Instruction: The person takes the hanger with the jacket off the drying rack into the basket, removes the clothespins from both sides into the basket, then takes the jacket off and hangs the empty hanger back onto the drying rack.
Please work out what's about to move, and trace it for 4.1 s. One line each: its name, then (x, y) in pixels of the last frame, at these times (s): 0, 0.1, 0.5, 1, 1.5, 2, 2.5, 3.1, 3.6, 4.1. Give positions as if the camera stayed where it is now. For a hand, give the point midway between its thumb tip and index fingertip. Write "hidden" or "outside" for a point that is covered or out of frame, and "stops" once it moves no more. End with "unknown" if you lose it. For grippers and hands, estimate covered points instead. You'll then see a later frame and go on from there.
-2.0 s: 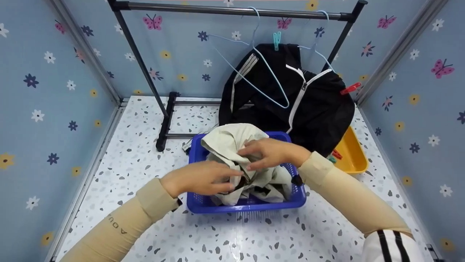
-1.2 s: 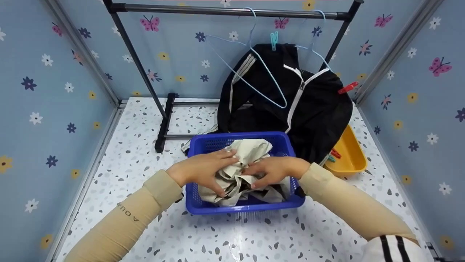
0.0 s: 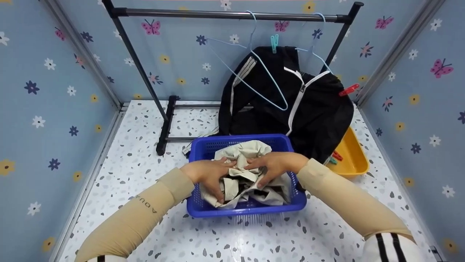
left hand: (226, 181) (226, 181) (228, 185) (223, 192) (224, 191) (226, 185) (230, 165) (211, 149) (196, 138) (190, 141)
right hand: (246, 173) (246, 173) (250, 176) (254, 186) (252, 188) (253, 181) (256, 159) (272, 134) (288, 114) (309, 92)

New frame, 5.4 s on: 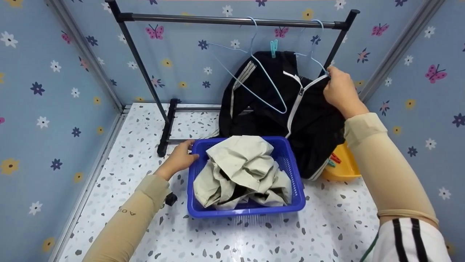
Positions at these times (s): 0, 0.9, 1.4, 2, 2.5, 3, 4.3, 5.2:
black jacket with white zipper: (288, 106) (286, 104) (288, 99) (289, 104) (278, 106) (266, 108) (258, 111) (259, 123)
light blue hanger: (310, 57) (310, 52) (316, 45) (308, 53) (288, 57) (261, 62) (256, 67) (263, 95)
light blue hanger: (249, 69) (249, 69) (249, 69) (249, 69) (231, 72) (209, 73) (186, 66) (187, 66)
red clothespin: hidden (354, 86) (364, 83) (364, 78) (346, 76) (322, 76) (317, 81) hidden
teal clothespin: (274, 49) (270, 44) (274, 37) (260, 50) (239, 57) (215, 65) (203, 71) (209, 102)
left hand: (192, 144) (192, 145) (192, 144) (192, 144) (192, 145) (192, 144) (192, 147) (176, 136)
right hand: (324, 70) (321, 65) (329, 60) (324, 63) (305, 65) (280, 68) (275, 74) (280, 102)

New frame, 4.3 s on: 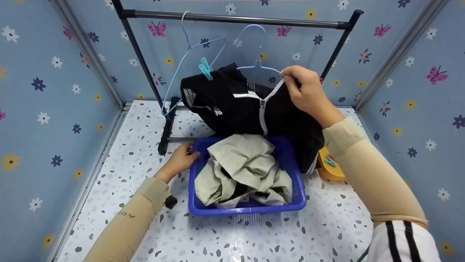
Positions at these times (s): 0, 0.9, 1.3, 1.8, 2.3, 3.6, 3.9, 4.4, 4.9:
black jacket with white zipper: (260, 110) (261, 122) (257, 128) (257, 135) (256, 137) stops
light blue hanger: (259, 65) (265, 94) (262, 109) (255, 122) (252, 123) (247, 124) stops
red clothespin: (321, 81) hidden hidden hidden hidden (297, 135) (299, 136) (301, 134) (318, 127)
teal clothespin: (206, 69) (212, 101) (212, 117) (210, 132) (205, 137) stops
left hand: (193, 145) (177, 134) (176, 120) (198, 137) (198, 141) stops
right hand: (278, 74) (283, 101) (279, 114) (272, 126) (270, 126) (291, 126) (294, 126) (298, 125) (316, 117)

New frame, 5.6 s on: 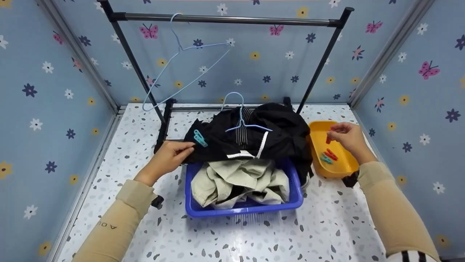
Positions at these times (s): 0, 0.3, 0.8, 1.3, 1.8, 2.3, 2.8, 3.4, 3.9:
red clothespin: (330, 136) (333, 138) (330, 150) (331, 151) (332, 156) stops
right hand: (323, 127) (323, 135) (323, 146) (324, 147) (325, 144) (322, 127) (313, 116) (292, 114) (271, 115)

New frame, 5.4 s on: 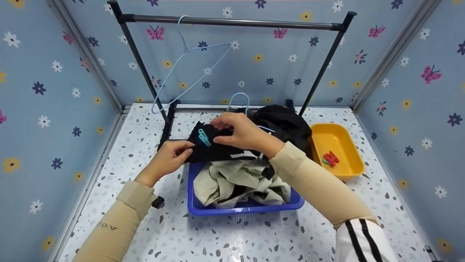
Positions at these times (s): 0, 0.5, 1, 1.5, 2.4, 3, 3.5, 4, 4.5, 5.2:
teal clothespin: (204, 138) (204, 137) (203, 137) (205, 136) (223, 127) (247, 121) (267, 116) (285, 115) (302, 116) (326, 126)
right hand: (208, 129) (196, 129) (195, 133) (195, 127) (216, 125) (240, 119) (260, 114) (277, 113) (294, 113) (317, 122)

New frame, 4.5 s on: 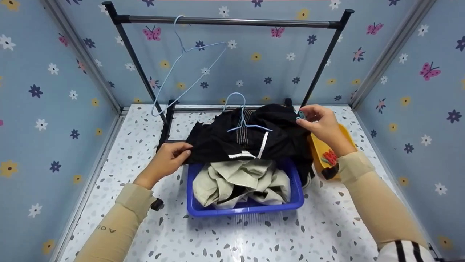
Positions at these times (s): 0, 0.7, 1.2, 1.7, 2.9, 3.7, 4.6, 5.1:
teal clothespin: (301, 115) (325, 125) (334, 136) (332, 149) (326, 157) (326, 157) hidden hidden
right hand: (293, 112) (316, 121) (324, 131) (323, 145) (317, 119) (289, 109) (253, 123) (237, 125)

